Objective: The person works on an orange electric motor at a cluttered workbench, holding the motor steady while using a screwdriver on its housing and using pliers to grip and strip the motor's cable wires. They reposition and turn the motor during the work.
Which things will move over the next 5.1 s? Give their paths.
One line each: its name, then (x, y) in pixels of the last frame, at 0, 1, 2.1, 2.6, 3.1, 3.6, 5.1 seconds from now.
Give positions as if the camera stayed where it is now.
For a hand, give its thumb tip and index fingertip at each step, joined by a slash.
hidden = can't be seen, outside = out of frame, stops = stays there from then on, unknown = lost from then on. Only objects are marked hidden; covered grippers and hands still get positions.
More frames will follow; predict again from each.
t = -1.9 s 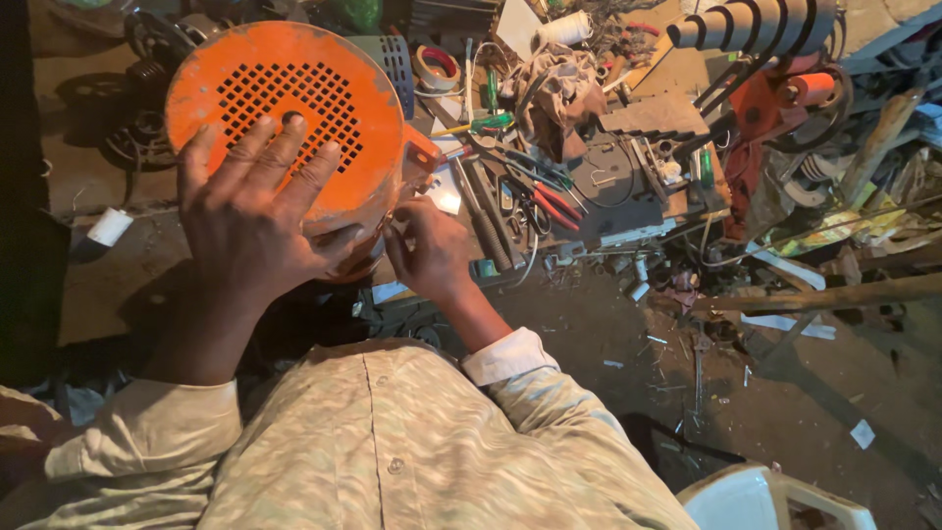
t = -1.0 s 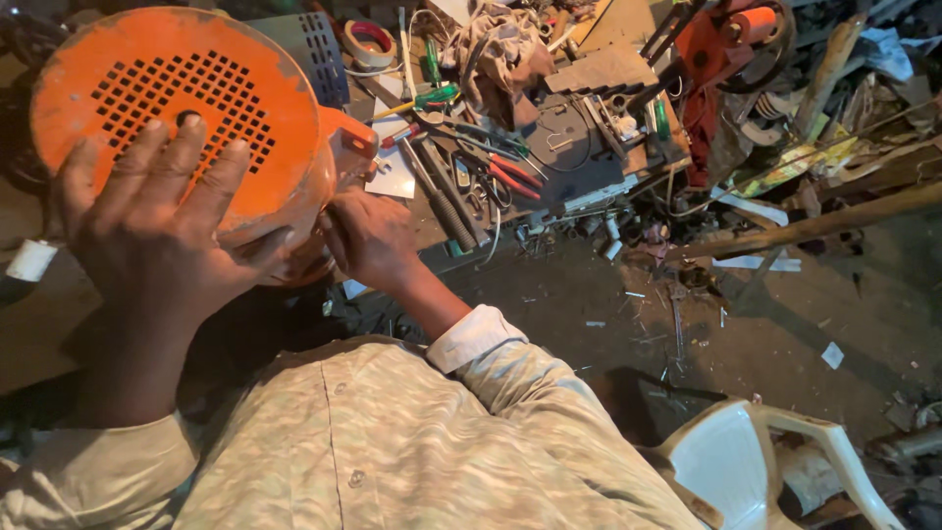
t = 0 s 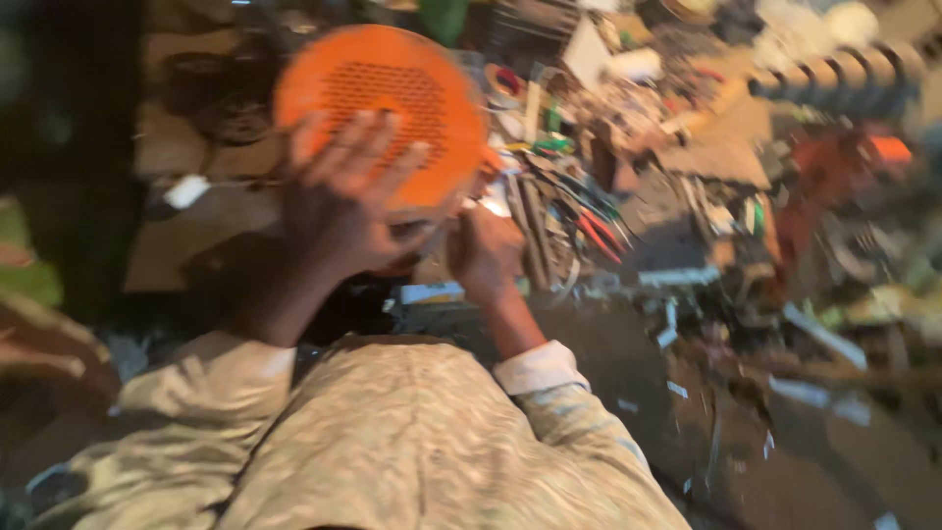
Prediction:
orange electric motor: (384, 135) (388, 126) (424, 154) (411, 153) (386, 146) (380, 145) (380, 140)
red-handled pliers: (589, 225) (589, 225) (580, 215) (576, 292) (509, 278) (501, 268) (501, 269)
left hand: (442, 210)/(418, 146) (441, 205)/(423, 139) (423, 159)/(412, 133) (420, 151)/(390, 100) (429, 143)/(404, 97) (438, 140)/(403, 106) (434, 137)/(403, 94)
right hand: (453, 226)/(459, 221) (456, 219)/(462, 215) (584, 245)/(605, 224) (562, 315)/(559, 283) (525, 327)/(519, 287) (519, 312)/(517, 279) (517, 310)/(516, 285)

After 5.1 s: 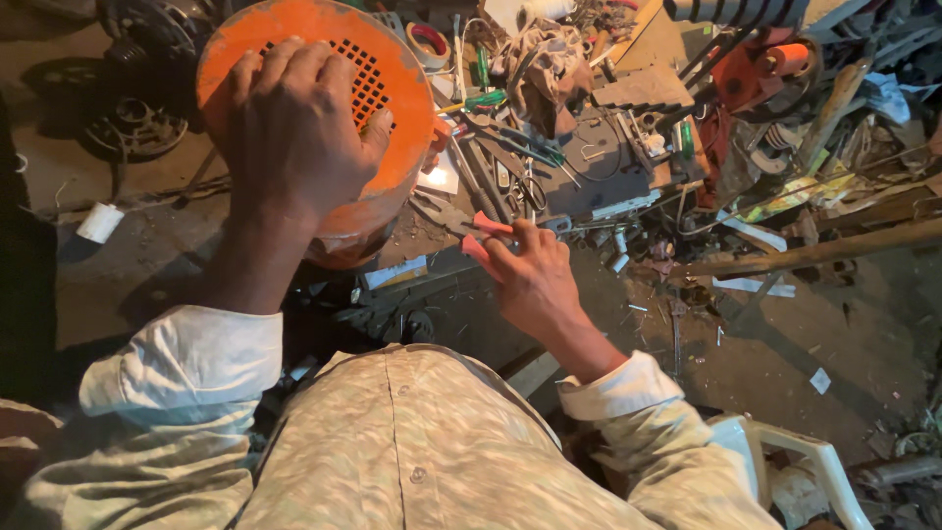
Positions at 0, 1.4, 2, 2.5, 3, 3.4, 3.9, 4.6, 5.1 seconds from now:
orange electric motor: (324, 125) (323, 137) (373, 132) (385, 138) (364, 136) stops
red-handled pliers: (471, 233) (453, 99) (504, 114) (541, 125) (482, 272) (488, 255) (478, 277) (483, 249) (465, 279)
right hand: (492, 269)/(487, 245) (406, 132)/(413, 92) unknown

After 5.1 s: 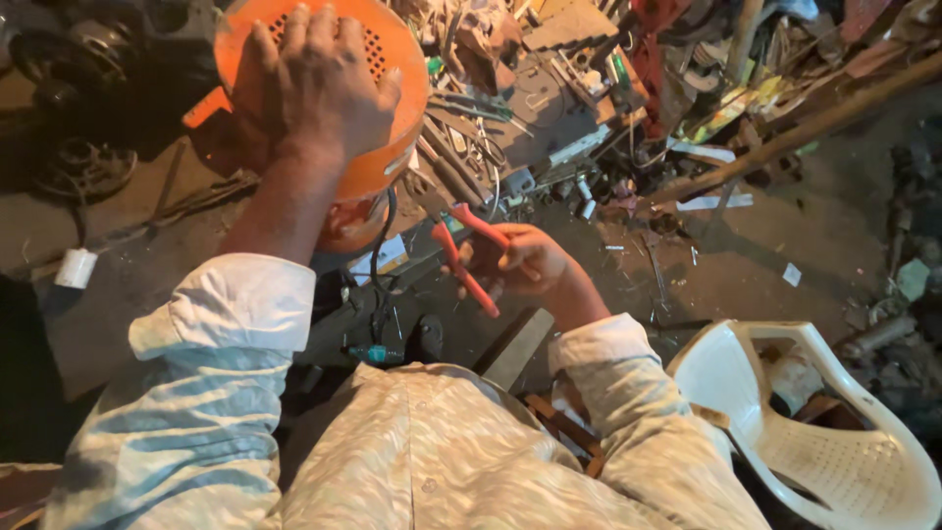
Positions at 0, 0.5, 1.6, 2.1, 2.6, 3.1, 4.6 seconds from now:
red-handled pliers: (455, 236) (463, 206) (459, 205) (454, 232) (457, 206) (459, 210) (451, 217)
right hand: (488, 285)/(460, 248) (494, 255)/(479, 216) (491, 255)/(475, 214) (486, 290)/(452, 249) (487, 251)/(474, 213) (481, 258)/(470, 235) (484, 268)/(468, 258)

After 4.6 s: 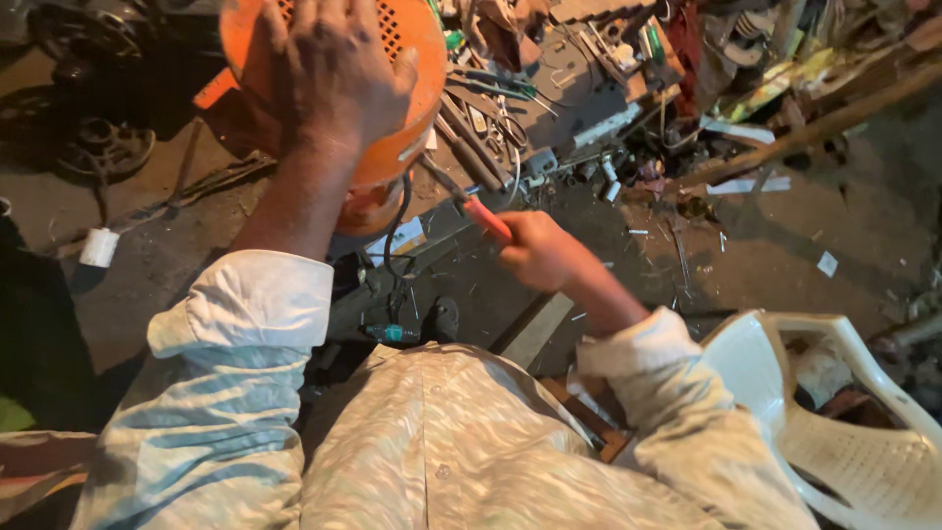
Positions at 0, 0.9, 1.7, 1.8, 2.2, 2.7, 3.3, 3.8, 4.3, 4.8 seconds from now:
red-handled pliers: (471, 203) (478, 193) (474, 202) (471, 207) (479, 209) (473, 196) (487, 195) (474, 197) (470, 203) (470, 226)
right hand: (503, 257)/(487, 246) (507, 243)/(494, 199) (507, 243)/(500, 223) (510, 270)/(487, 254) (508, 275)/(477, 217) (506, 252)/(488, 205) (526, 254)/(504, 210) (501, 240)/(488, 204) (497, 258)/(487, 225) (513, 257)/(469, 236)

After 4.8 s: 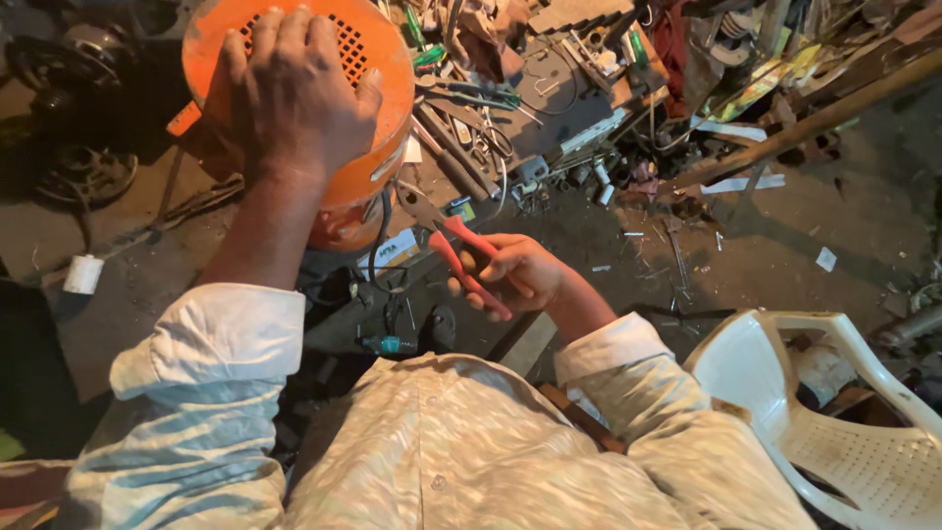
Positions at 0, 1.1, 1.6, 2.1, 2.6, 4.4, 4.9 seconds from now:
red-handled pliers: (450, 241) (450, 213) (445, 223) (451, 218) (453, 213) (419, 252) (416, 253)
left hand: (369, 75)/(319, 21) (364, 77)/(322, 35) (358, 76)/(318, 55) (365, 75)/(320, 37) (365, 71)/(322, 31) unknown
right hand: (495, 271)/(450, 251) (467, 239)/(467, 226) (486, 277)/(446, 233) (487, 277)/(454, 225) (469, 260)/(460, 224) (441, 284)/(428, 255) (433, 274)/(431, 261)

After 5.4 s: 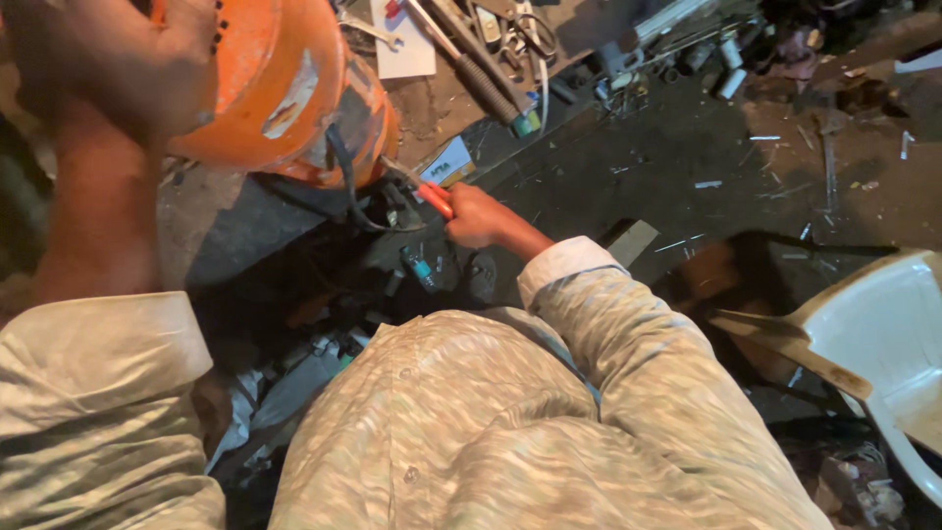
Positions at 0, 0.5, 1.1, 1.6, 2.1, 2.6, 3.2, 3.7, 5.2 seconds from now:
orange electric motor: (243, 81) (250, 60) (216, 56) (216, 56) (231, 42) (217, 44) (221, 40) (213, 38) (224, 36)
red-handled pliers: (424, 190) (462, 188) (474, 183) (406, 215) (430, 264) (489, 229) (511, 208) (510, 194) (505, 199)
left hand: (159, 9)/outside (169, 18)/outside (279, 151)/(255, 128) (349, 237)/(348, 214) (246, 103)/(266, 129) (223, 97)/(248, 122) (216, 97)/(233, 117) (222, 110)/(229, 126) (230, 108)/(231, 116)
right hand: (453, 224)/(454, 216) (476, 226)/(461, 188) (494, 230)/(464, 200) (453, 278)/(413, 262) (449, 338)/(417, 302) (487, 300)/(469, 272) (503, 272)/(495, 255) (505, 259)/(492, 233) (500, 262)/(486, 240)

